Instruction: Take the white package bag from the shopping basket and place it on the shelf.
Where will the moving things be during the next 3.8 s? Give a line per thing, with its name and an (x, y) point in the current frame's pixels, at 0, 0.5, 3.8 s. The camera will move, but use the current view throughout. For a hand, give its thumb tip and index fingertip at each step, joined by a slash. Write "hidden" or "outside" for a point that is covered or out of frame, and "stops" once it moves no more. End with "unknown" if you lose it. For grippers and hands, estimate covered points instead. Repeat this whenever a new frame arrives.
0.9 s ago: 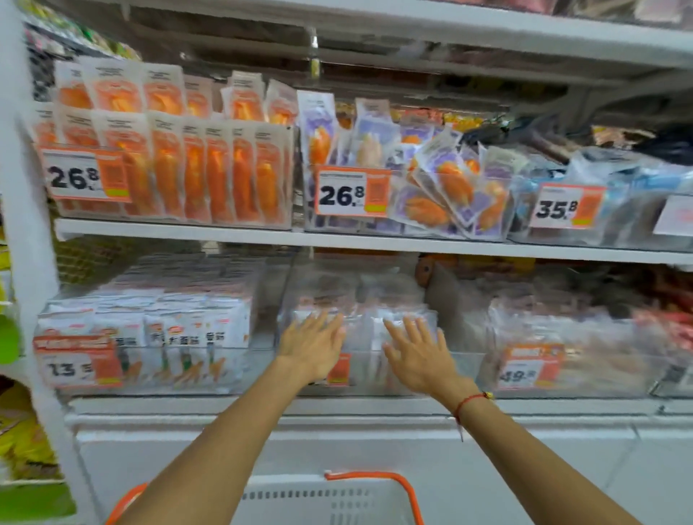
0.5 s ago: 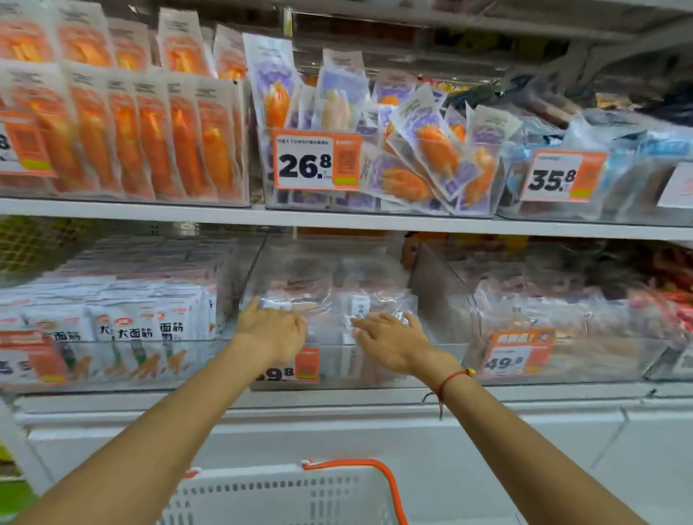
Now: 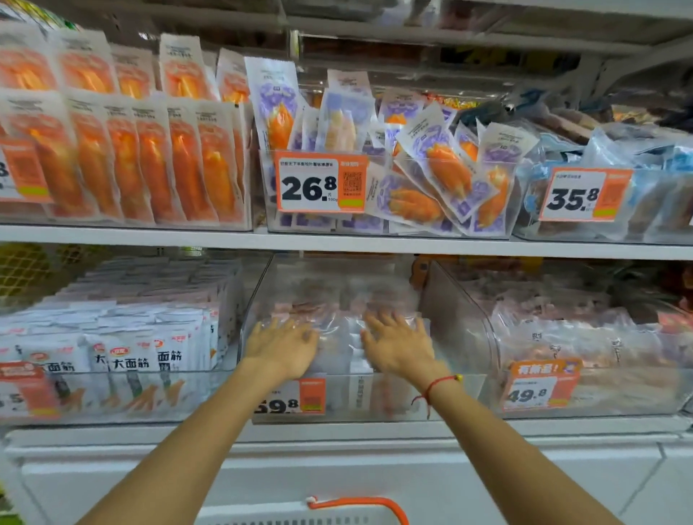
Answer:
left hand: (309, 329)/(310, 326) (327, 316)/(321, 297) (346, 306)/(336, 289)
right hand: (365, 330)/(365, 315) (357, 321)/(357, 304) (397, 304)/(411, 301)

